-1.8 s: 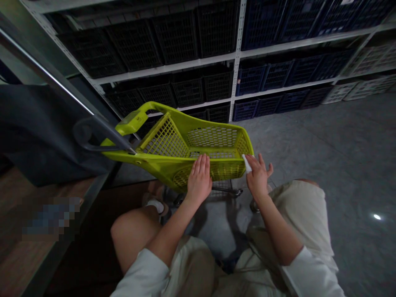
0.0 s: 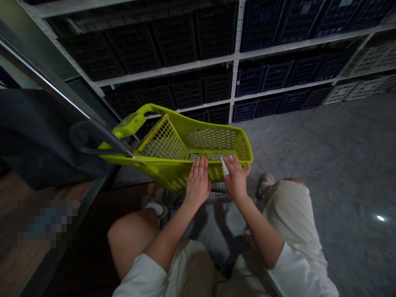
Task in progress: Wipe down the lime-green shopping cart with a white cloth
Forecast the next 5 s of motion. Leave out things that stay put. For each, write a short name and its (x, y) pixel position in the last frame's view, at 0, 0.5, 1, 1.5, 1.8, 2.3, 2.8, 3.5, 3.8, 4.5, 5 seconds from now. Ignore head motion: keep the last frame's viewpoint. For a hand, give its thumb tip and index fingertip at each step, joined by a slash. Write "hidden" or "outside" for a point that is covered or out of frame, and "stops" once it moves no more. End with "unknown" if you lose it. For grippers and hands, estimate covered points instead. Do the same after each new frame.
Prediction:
white cloth: (225, 167) (245, 168) (212, 167) (244, 167) (210, 170) (249, 168) (222, 168) (212, 168) (249, 168) (239, 167) (252, 168)
right hand: (230, 175)/(222, 158) (251, 176)/(242, 159) (219, 175)/(208, 159) (248, 178)/(242, 158) (217, 176)/(207, 159) (253, 177)/(247, 158) (232, 176)/(220, 159) (221, 176)/(209, 159) (255, 178)/(248, 159) (247, 175)/(237, 158) (254, 170)/(245, 161)

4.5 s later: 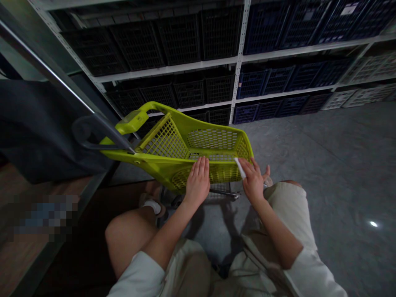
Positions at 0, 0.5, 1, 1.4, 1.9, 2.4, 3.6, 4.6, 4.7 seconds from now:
lime-green shopping cart: (187, 151) (188, 151) (197, 151) (199, 142) stops
white cloth: (240, 168) (252, 170) (245, 190) (214, 192) (242, 164) (234, 170) (214, 178) (243, 158) (238, 162)
left hand: (207, 178)/(208, 159) (205, 178)/(209, 158) (197, 177)/(200, 156) (200, 189)/(208, 167) (203, 195)/(206, 171) (206, 196)/(208, 172) (205, 194)/(207, 169) stops
right hand: (247, 176)/(238, 159) (254, 171)/(246, 162) (248, 195)/(239, 178) (222, 197)/(210, 180) (247, 169)/(237, 157) (244, 173)/(230, 162) (224, 183)/(209, 170) (249, 165)/(239, 152) (242, 169)/(234, 155)

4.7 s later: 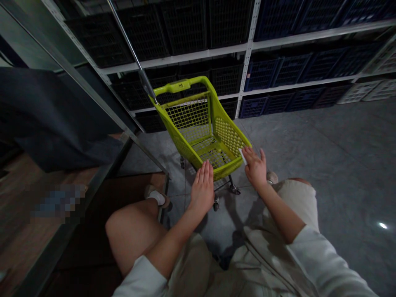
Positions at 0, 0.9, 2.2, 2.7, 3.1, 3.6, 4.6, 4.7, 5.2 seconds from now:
white cloth: (243, 157) (214, 175) (234, 164) (226, 171) (226, 169) (250, 155) (227, 170) (217, 175) (248, 156)
right hand: (248, 165)/(239, 150) (222, 180)/(211, 165) (239, 173)/(231, 155) (236, 170)/(223, 160) (233, 176)/(222, 158) (258, 160)/(245, 147) (233, 176)/(222, 161) (226, 180)/(214, 165) (254, 163)/(244, 149)

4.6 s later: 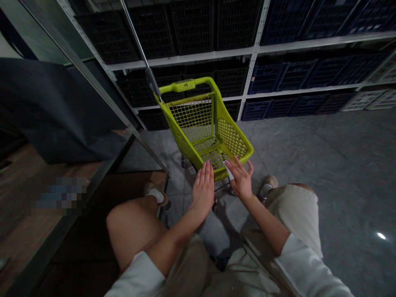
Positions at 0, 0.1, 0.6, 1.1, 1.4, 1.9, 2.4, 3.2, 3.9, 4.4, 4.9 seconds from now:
white cloth: (229, 171) (218, 175) (250, 158) (231, 171) (248, 159) (241, 163) (218, 177) (218, 176) (217, 176) (250, 157) (219, 172)
right hand: (234, 177)/(224, 162) (227, 181)/(216, 165) (256, 166)/(247, 151) (241, 174)/(227, 162) (252, 168)/(245, 151) (248, 170)/(238, 154) (224, 184)/(213, 167) (225, 183)/(213, 166) (225, 180)/(213, 165) (255, 165)/(247, 150) (226, 177)/(214, 164)

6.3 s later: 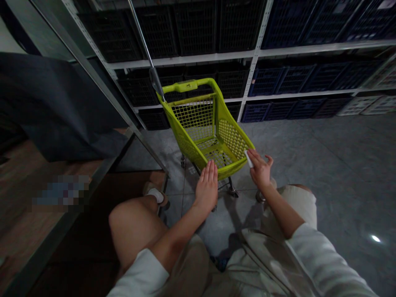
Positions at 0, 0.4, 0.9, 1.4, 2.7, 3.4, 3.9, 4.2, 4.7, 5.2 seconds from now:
white cloth: (249, 159) (221, 174) (242, 166) (246, 163) (219, 178) (219, 177) (254, 157) (223, 175) (254, 158) (221, 175)
right hand: (253, 168)/(245, 151) (230, 180)/(217, 165) (245, 173)/(237, 156) (253, 170)/(241, 157) (226, 182)/(214, 167) (227, 180)/(216, 165) (259, 165)/(249, 150) (230, 180)/(220, 162) (259, 164)/(249, 152) (229, 181)/(217, 167)

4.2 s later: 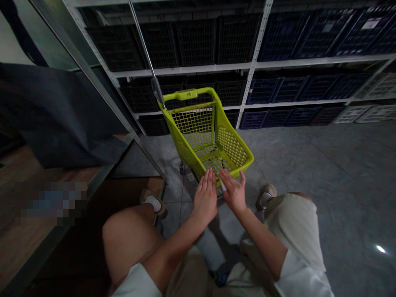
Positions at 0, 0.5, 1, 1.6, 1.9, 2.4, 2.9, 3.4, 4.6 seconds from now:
lime-green shopping cart: (206, 143) (206, 143) (207, 143) (207, 143) (206, 143) (206, 143) (206, 143) (206, 142) (213, 138)
white cloth: (222, 183) (253, 166) (220, 183) (220, 186) (233, 178) (218, 187) (250, 166) (242, 172) (207, 179)
left hand: (213, 197)/(215, 173) (213, 195)/(216, 174) (212, 196)/(214, 173) (212, 197)/(214, 174) (211, 193)/(214, 174) (211, 195)/(213, 173) (213, 194)/(215, 174) (213, 192)/(216, 172) (199, 184)/(199, 162)
right hand: (230, 188)/(219, 170) (258, 172)/(248, 160) (229, 189)/(216, 174) (228, 189)/(217, 173) (242, 183)/(230, 169) (225, 190)/(214, 174) (254, 174)/(246, 160) (250, 175)/(238, 164) (212, 181)/(202, 172)

